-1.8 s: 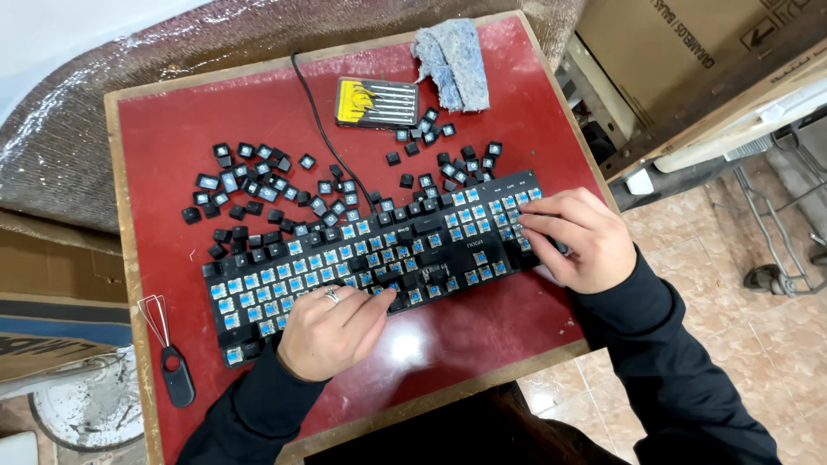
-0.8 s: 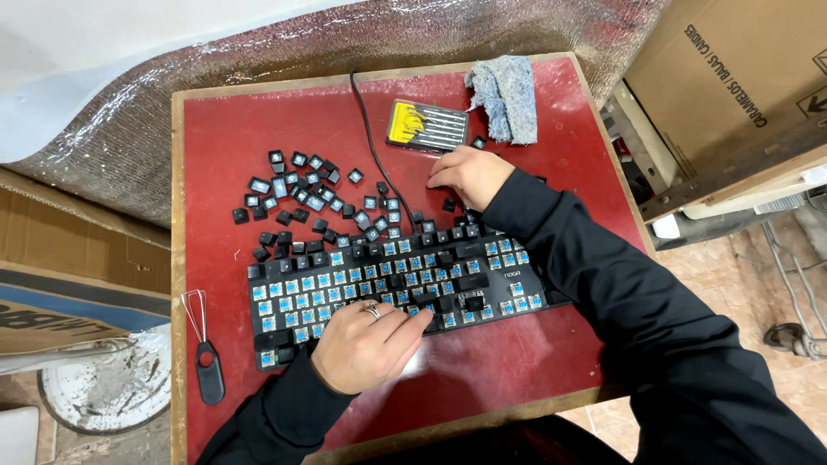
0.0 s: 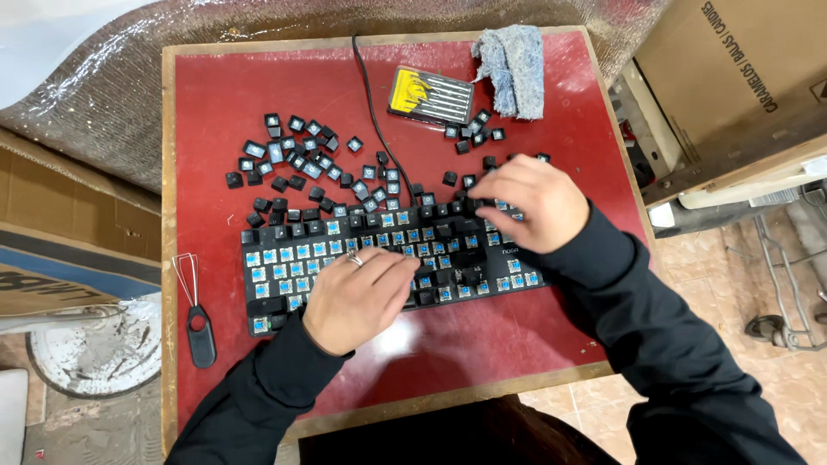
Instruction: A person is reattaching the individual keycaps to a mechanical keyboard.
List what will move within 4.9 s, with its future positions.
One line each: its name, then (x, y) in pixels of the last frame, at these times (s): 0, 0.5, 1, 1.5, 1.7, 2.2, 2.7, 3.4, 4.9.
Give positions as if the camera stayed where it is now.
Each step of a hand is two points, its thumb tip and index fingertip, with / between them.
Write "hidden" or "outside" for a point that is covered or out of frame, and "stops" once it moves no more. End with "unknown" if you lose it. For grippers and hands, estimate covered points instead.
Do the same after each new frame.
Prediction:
black keycap: (472, 204) (480, 232) (483, 231) (457, 230) (452, 233) (453, 233) (457, 233) (427, 264) (440, 248)
left hand: (411, 275)/(416, 267) (446, 242)/(450, 228) (382, 229)/(381, 216) (396, 280)/(402, 281) (425, 310)/(429, 315) (413, 295)/(424, 299) (407, 293)/(418, 295) (410, 288)/(405, 254) (402, 280)/(405, 269)
right hand: (474, 206)/(471, 192) (484, 237)/(480, 224) (482, 232)/(481, 221) (460, 230)/(456, 223) (455, 235)/(451, 226) (455, 236)/(452, 225) (454, 235)/(457, 224) (439, 264)/(431, 253) (447, 244)/(446, 239)

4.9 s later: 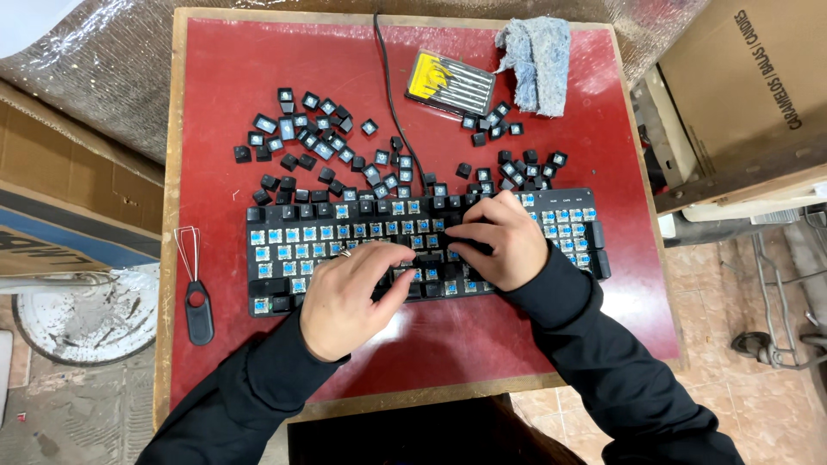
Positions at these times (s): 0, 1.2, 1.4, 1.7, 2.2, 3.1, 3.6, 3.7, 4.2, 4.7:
black keycap: (358, 163) (358, 163) (358, 163) (358, 163) (358, 163) (370, 153) (526, 183) (547, 190) (559, 218) (587, 218)
left hand: (407, 269)/(411, 258) (420, 285)/(418, 284) (423, 282)/(417, 292) (422, 290)/(426, 299) (430, 321)/(441, 328) (422, 305)/(425, 312) (425, 304)/(429, 305) (420, 305)/(427, 308) (417, 306)/(429, 300) (414, 302)/(412, 298)
right hand: (453, 236)/(453, 231) (466, 210)/(463, 203) (496, 216)/(494, 213) (526, 214)/(523, 214) (508, 222)/(506, 221) (376, 166)/(376, 152) (523, 190)/(542, 196) (543, 194)/(561, 202) (556, 222)/(560, 216) (584, 225)/(592, 213)

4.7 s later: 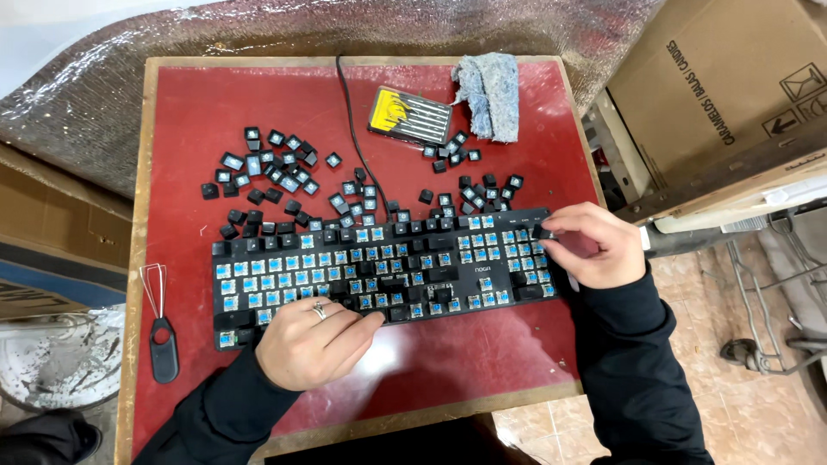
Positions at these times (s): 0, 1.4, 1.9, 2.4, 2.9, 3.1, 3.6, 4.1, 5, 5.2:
black keycap: (540, 232) (538, 262) (536, 262) (554, 250) (551, 256) (551, 256) (544, 264) (533, 272) stops
left hand: (376, 322)/(374, 318) (382, 321)/(382, 316) (382, 317)/(382, 316) (325, 261)/(344, 252) (284, 239)/(327, 240) (277, 238)/(327, 241) stops
right hand: (539, 239)/(544, 227) (541, 273)/(545, 255) (539, 273)/(542, 256) (554, 262)/(563, 243) (551, 270)/(557, 248) (551, 270)/(559, 248) (546, 277)/(550, 257) (538, 283)/(543, 270) (539, 277)/(549, 272) (538, 271)/(551, 266)

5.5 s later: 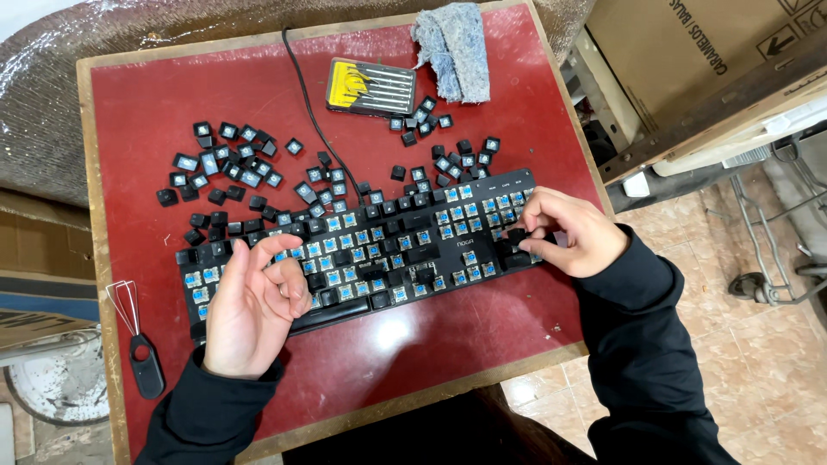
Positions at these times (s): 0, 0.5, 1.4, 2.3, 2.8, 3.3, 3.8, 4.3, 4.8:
black keycap: (516, 236) (523, 227) (522, 238) (515, 231) (529, 220) (509, 222) (521, 216) (518, 235) (524, 230)
right hand: (520, 243)/(531, 231) (525, 234)/(540, 226) (529, 243)/(532, 232) (523, 235)/(532, 225) (534, 229)/(544, 215) (518, 225)/(530, 219) (525, 222)/(537, 210) (525, 240)/(536, 228) (530, 238)/(538, 223)

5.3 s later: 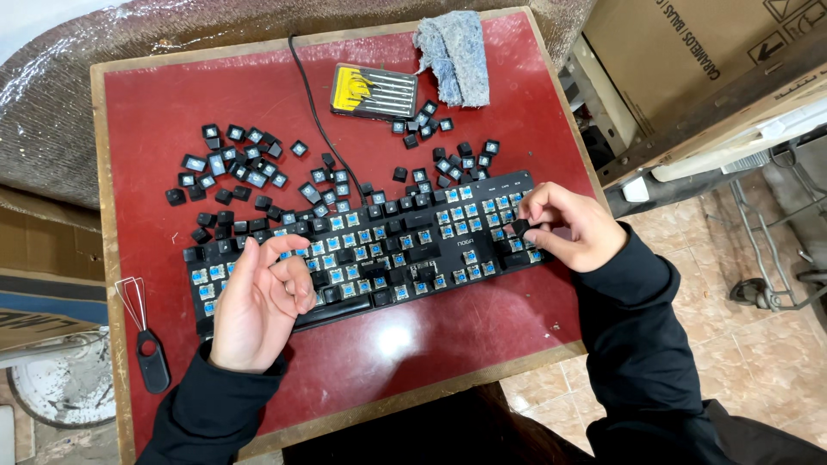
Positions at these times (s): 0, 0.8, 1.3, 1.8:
black keycap: (521, 227) (534, 214) (512, 219) (495, 217)
right hand: (527, 233)/(537, 222) (537, 223)/(549, 210) (518, 225)/(529, 216) (498, 218)/(495, 211)

